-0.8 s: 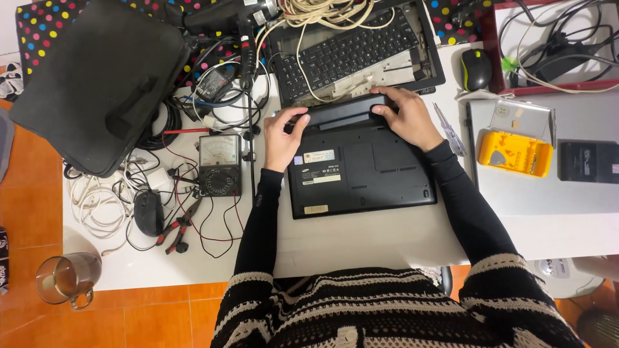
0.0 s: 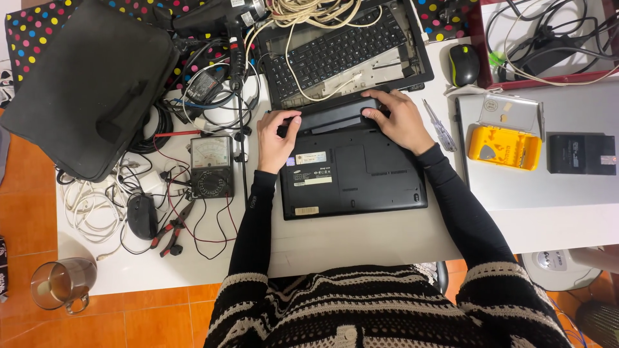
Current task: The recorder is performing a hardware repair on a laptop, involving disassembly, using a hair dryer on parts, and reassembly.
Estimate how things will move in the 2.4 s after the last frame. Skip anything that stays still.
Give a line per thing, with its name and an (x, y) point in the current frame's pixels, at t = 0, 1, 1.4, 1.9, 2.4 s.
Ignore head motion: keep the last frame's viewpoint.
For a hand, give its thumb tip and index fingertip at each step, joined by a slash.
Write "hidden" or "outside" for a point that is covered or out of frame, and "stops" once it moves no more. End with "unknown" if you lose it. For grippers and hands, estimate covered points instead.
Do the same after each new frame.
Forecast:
black laptop battery: (334, 113) (331, 120) (333, 117) (331, 123) (327, 125)
left hand: (300, 119)/(299, 115) (296, 124)/(297, 119) (295, 121)/(294, 115) (287, 119)/(295, 118) (285, 122)/(295, 121)
right hand: (363, 114)/(365, 93) (360, 119)/(363, 99) (370, 105)/(363, 96) (373, 108)/(365, 105) (369, 113)/(363, 109)

